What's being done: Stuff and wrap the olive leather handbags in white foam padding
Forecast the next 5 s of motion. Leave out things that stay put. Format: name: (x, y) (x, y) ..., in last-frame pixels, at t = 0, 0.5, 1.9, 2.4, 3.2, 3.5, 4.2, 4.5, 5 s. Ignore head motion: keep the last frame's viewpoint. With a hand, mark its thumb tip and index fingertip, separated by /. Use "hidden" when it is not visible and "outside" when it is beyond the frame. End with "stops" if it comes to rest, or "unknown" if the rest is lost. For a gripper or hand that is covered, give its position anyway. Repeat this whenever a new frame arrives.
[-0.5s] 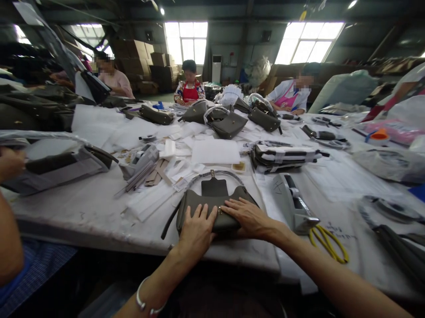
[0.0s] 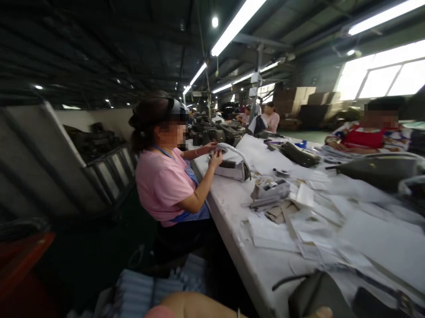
wide white foam sheet: (382, 247) (382, 247) (382, 247) outside outside outside outside outside outside

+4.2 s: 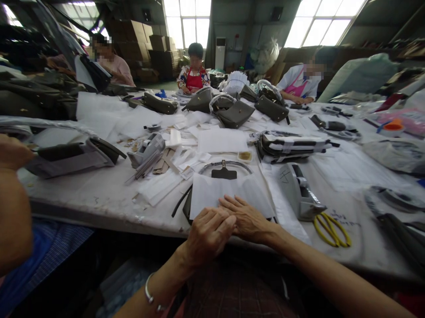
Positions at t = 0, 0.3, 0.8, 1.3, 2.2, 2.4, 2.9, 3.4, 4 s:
left hand: (229, 225)/(235, 221) (222, 210)/(225, 209) (222, 212)/(226, 214) (227, 216)/(232, 209) (223, 190)/(226, 192) (221, 192)/(221, 193) (224, 187)/(218, 187) stops
right hand: (223, 232)/(217, 208) (231, 206)/(224, 204) (229, 209)/(229, 213) (235, 206)/(230, 209) (229, 190)/(225, 189) (227, 190)/(228, 190) (228, 185)/(234, 190) stops

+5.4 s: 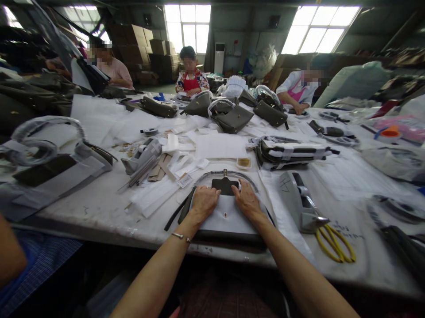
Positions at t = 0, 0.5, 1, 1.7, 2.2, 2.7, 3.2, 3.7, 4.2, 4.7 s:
left hand: (218, 192)/(214, 196) (202, 189)/(210, 183) (221, 211)/(230, 218) (225, 245)/(230, 227) (228, 240)/(226, 228) (228, 242)/(228, 225) (211, 240)/(208, 214) (187, 202)/(188, 197) (165, 176)/(167, 178) (178, 148)/(174, 144)
right hand: (233, 187)/(237, 180) (237, 183)/(233, 198) (224, 197)/(229, 202) (222, 211)/(222, 214) (227, 213)/(227, 221) (228, 214)/(223, 212) (222, 214)/(220, 197) (221, 220)/(217, 201) stops

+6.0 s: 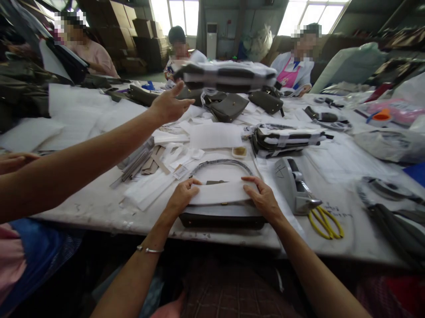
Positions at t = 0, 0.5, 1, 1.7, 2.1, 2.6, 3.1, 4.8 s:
folded white foam pad: (222, 193) (223, 200) (223, 204) (222, 206) (222, 207) (219, 202) stops
left hand: (197, 190)/(201, 187) (203, 196)/(215, 190) (219, 217)/(222, 198) (220, 214)/(226, 206) (223, 225)/(230, 213) (228, 220)/(233, 209) (226, 217)/(231, 206) unknown
right hand: (246, 186)/(243, 178) (233, 205)/(235, 198) (230, 215)/(225, 198) (229, 215)/(226, 202) (232, 232)/(228, 206) (238, 217)/(227, 205) (243, 218)/(227, 206) (239, 223)/(223, 203)

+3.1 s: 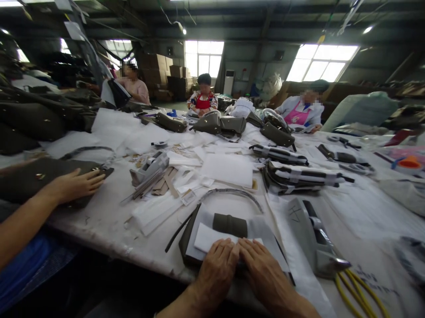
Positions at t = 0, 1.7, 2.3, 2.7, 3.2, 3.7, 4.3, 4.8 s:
white foam roll: hidden hidden hidden (223, 283) (224, 273) (223, 272) (215, 259) (215, 259)
right hand: (254, 266)/(236, 246) (249, 272)/(233, 242) (244, 267)/(232, 238) (246, 263)/(231, 235) (254, 275)/(232, 241) (255, 266)/(239, 247) (258, 267)/(247, 252) (250, 264)/(246, 244)

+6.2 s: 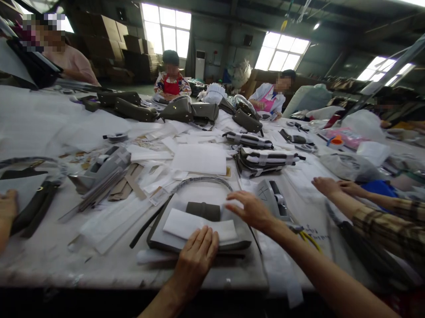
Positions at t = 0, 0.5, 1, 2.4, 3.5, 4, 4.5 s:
long thin white foam strip: (274, 247) (274, 247) (274, 247) (274, 247) (276, 237) (265, 255) (223, 255)

